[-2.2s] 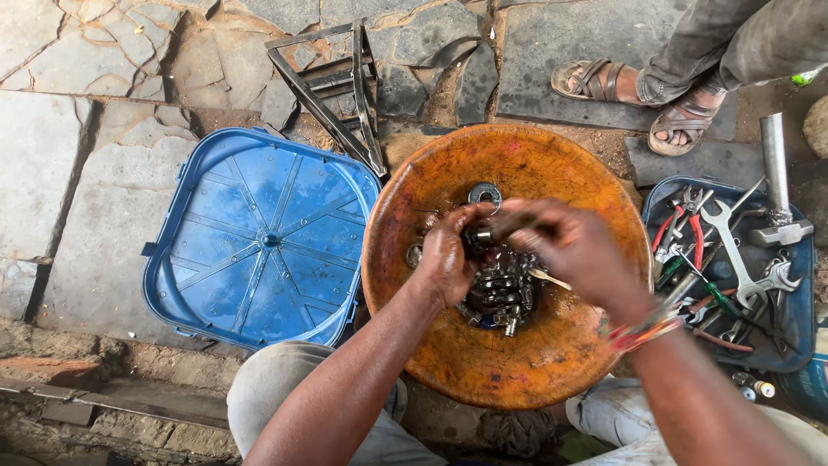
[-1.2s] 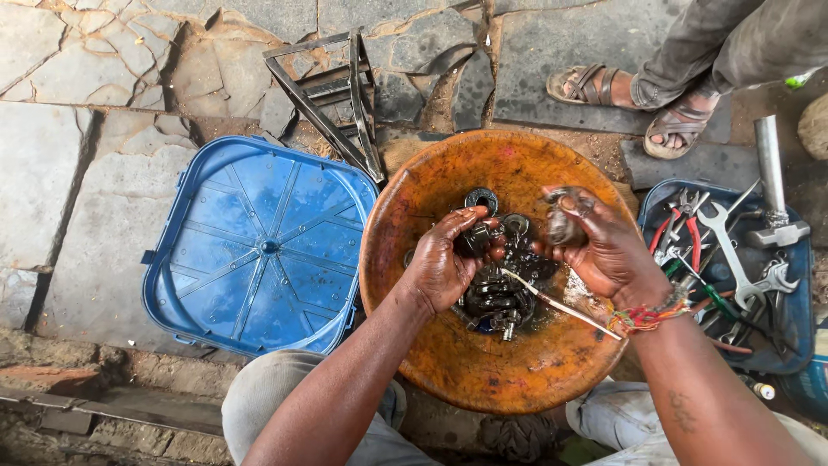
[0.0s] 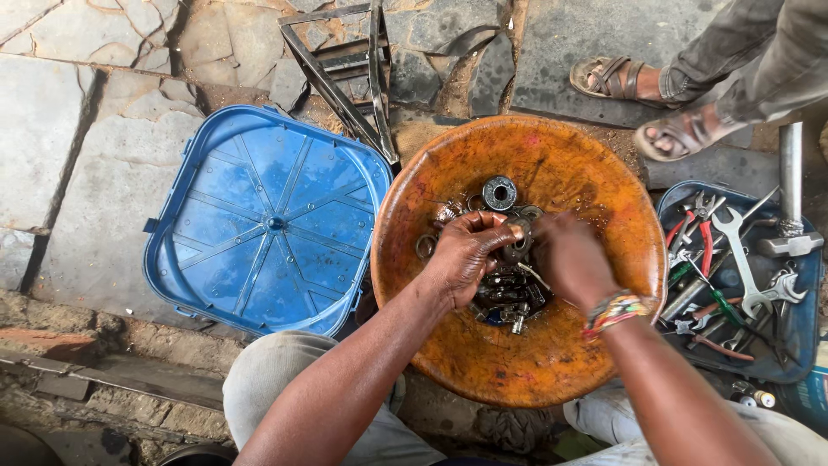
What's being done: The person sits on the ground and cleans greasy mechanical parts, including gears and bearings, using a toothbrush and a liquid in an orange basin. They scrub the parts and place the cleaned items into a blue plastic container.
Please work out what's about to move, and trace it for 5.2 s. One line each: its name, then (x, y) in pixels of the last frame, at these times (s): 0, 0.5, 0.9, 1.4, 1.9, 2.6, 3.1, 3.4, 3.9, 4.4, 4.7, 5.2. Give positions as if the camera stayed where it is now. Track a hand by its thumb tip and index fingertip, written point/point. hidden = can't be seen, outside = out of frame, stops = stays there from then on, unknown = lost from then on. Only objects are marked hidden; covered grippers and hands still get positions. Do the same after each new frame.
dirty brown rag: (550, 224) (551, 226) (547, 233) (549, 238) (541, 249) (554, 218) (551, 219) (556, 227) (562, 239) (567, 262) (553, 264) (554, 265)
black round hub with center bore: (516, 237) (525, 222) (518, 230) (510, 232) (497, 236) (496, 245) (511, 251) (509, 242) (537, 241) (545, 230) (525, 233) (521, 232)
left hand: (517, 231)/(503, 227) (507, 220)/(511, 214) (530, 227)/(521, 197) (472, 186)/(485, 185) (493, 201)/(487, 191) (460, 185)/(486, 199) (475, 188)/(506, 210) (482, 186)/(499, 200) (526, 211)/(529, 183) (530, 252)/(533, 200) (526, 242)/(515, 219) (517, 228)/(516, 213)
right hand: (563, 234)/(543, 210) (515, 244)/(517, 211) (530, 252)/(525, 215) (517, 261)/(519, 221) (535, 259)/(541, 234) (536, 221)/(536, 217) (528, 209)/(522, 216) (523, 231)/(514, 219) (557, 223)/(540, 230) (571, 210)/(536, 222) (555, 218)/(528, 221) (552, 222)/(527, 224)

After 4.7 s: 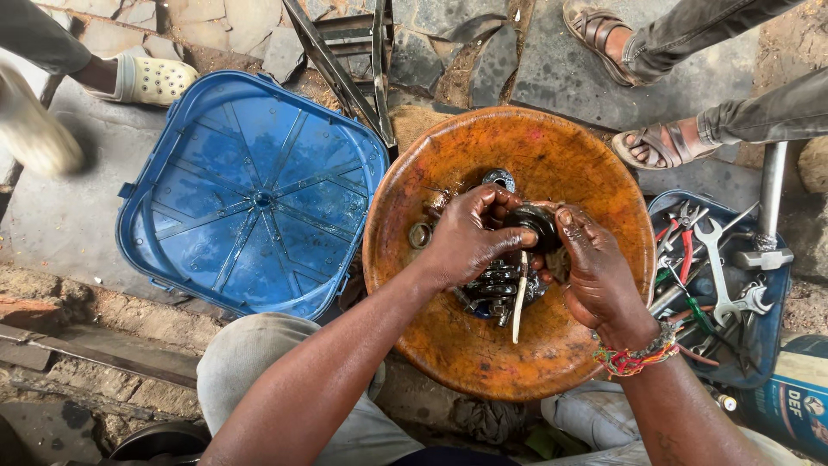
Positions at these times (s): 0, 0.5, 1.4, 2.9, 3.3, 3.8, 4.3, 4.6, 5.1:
dirty brown rag: (558, 261) (558, 263) (555, 272) (577, 257) (565, 256) (550, 258) (546, 259) (546, 266) (561, 266)
black round hub with center bore: (532, 228) (527, 226) (529, 230) (555, 215) (543, 215) (531, 218) (520, 216) (516, 221) (514, 228)
steel pin with thick head: hidden hidden hidden (498, 215) (517, 216) (520, 224) (528, 222) (533, 221) (542, 219)
left hand: (532, 237)/(522, 213) (524, 222)/(523, 206) (522, 213)/(521, 206) (475, 204)/(481, 202) (486, 206)/(496, 205) (501, 222)/(508, 217) (515, 232)/(512, 204) (512, 225)/(520, 212) (503, 224)/(512, 210)
right hand: (564, 215)/(535, 216) (561, 219)/(534, 219) (538, 237)/(525, 228) (567, 225)/(562, 216) (551, 229)/(548, 218) (545, 226)/(536, 219) (540, 224)/(530, 206) (539, 230)/(520, 219) (554, 225)/(538, 208)

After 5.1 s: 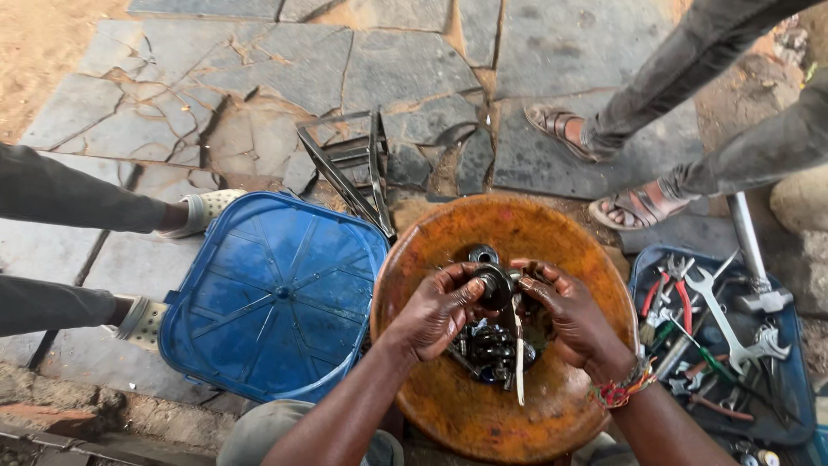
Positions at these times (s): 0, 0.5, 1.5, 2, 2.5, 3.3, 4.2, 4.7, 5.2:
dirty brown rag: (540, 317) (539, 318) (552, 321) (578, 312) (581, 306) (574, 300) (573, 301) (573, 303) (552, 318)
black round hub with center bore: (492, 287) (494, 280) (539, 273) (567, 266) (561, 264) (559, 258) (560, 259) (561, 262) (534, 280)
steel pin with thick head: (514, 277) (518, 284) (479, 246) (450, 264) hidden hidden hidden hidden hidden
black ribbed round metal part: (490, 343) (490, 343) (490, 343) (490, 343) (490, 343) (490, 343) (490, 343) (484, 336) (444, 268)
left hand: (478, 284)/(488, 272) (482, 278)/(486, 263) (459, 245)/(460, 232) (460, 272)/(457, 261) (469, 284)/(474, 279) (440, 302)/(449, 291) (461, 308)/(467, 293) (483, 362)/(480, 303) (452, 278)/(434, 247)
right hand: (526, 281)/(512, 268) (518, 297)/(512, 281) (536, 289)/(526, 282) (580, 276)/(553, 261) (582, 270)/(564, 255) (571, 265)/(563, 250) (569, 267)/(564, 249) (568, 270)/(564, 250) (542, 282)/(536, 267)

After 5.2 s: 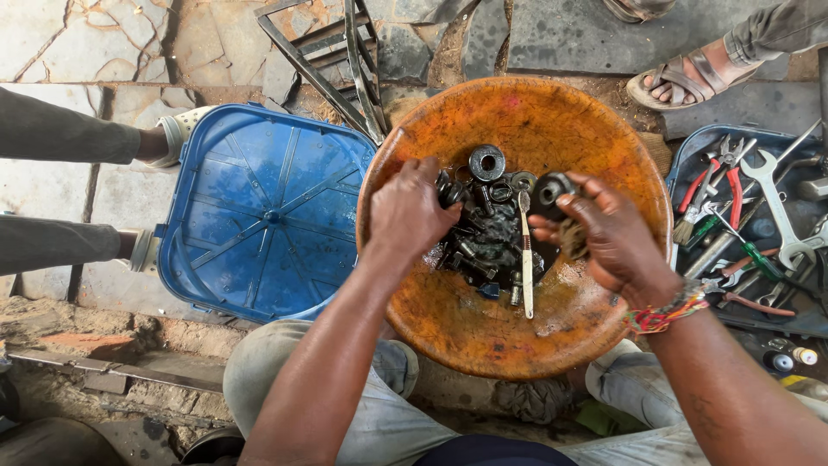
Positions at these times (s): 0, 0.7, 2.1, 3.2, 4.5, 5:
dirty brown rag: (573, 238) (565, 240) (565, 241) (533, 258) (548, 252) (547, 254)
left hand: (457, 200)/(435, 165) (489, 245)/(499, 231) (482, 254)/(491, 263) (511, 197)/(498, 211) (497, 198)/(499, 183) (516, 233)/(530, 206)
right hand: (563, 198)/(556, 179) (559, 202)/(550, 191) (565, 208)/(570, 190) (537, 199)/(518, 199) (530, 219)/(531, 197) (533, 214)/(535, 190)

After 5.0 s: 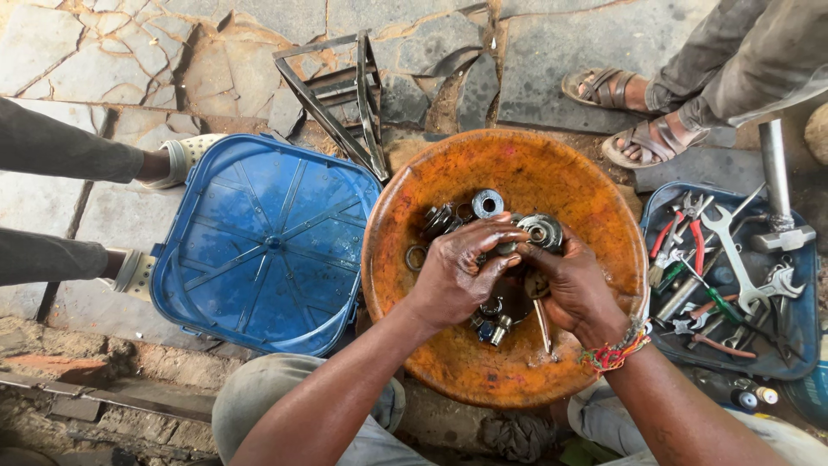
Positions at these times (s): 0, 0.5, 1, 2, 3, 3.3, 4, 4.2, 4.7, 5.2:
dirty brown rag: (537, 282) (542, 282) (546, 281) (565, 268) (566, 270) (564, 271) (534, 270) (513, 258) (343, 277) (288, 242)
black round hub with center bore: (540, 234) (540, 229) (539, 233) (534, 230) (532, 240) (527, 239) (503, 225) (482, 213) (307, 251) (264, 250)
steel shaft with round flange: (505, 250) (507, 257) (483, 239) (487, 229) (490, 239) (488, 239) (446, 230) (341, 189) (216, 243) (235, 231)
left hand: (509, 261)/(523, 237) (521, 283)/(512, 234) (487, 250)/(482, 221) (454, 217)/(464, 204) (461, 229)/(469, 214) (464, 231)/(472, 214) (444, 223)/(443, 197) (328, 183)/(328, 162) (230, 255)/(217, 235) (244, 248)/(233, 233)
right hand: (524, 245)/(526, 223) (526, 243)/(526, 222) (536, 248)/(529, 228) (555, 246)/(544, 209) (555, 247)/(545, 225) (547, 251)/(541, 229) (527, 217)/(509, 210) (506, 202)/(482, 199) (324, 241)/(326, 239) (277, 250)/(277, 233)

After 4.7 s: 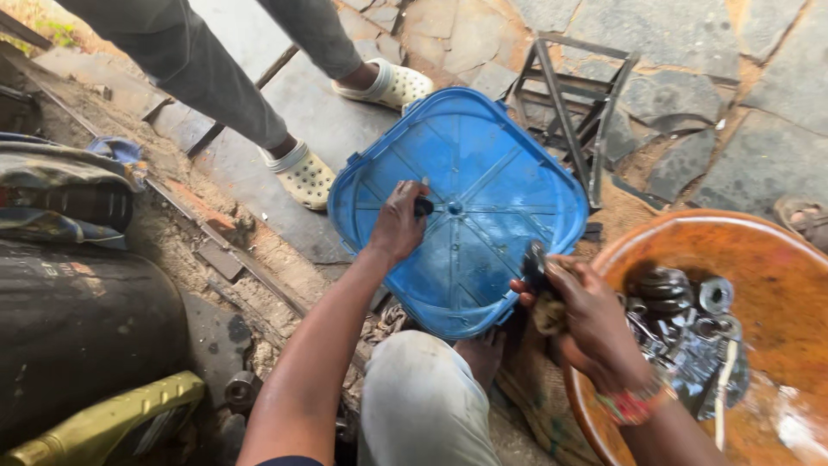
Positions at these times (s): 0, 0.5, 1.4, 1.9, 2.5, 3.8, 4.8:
dirty brown rag: (550, 312) (479, 234) (758, 354) (766, 359) (776, 365) (764, 370) (799, 371)
black round hub with center bore: (534, 269) (458, 230) stops
steel shaft with round flange: (423, 202) (443, 200) (444, 208) stops
small shiny metal disc with hole: hidden hidden hidden hidden hidden (720, 340) (739, 362)
left hand: (421, 216)/(423, 194) (435, 217)/(435, 198) (648, 305)/(653, 278) (682, 378)/(683, 361) (733, 389)/(725, 349) (699, 284)/(738, 323) (745, 326)/(765, 360)
right hand: (554, 269)/(545, 263) (464, 235)/(472, 220) (743, 347)/(734, 334) (744, 356)/(757, 333) (753, 354)/(757, 349) (758, 383)/(759, 358) (813, 368)/(820, 352)

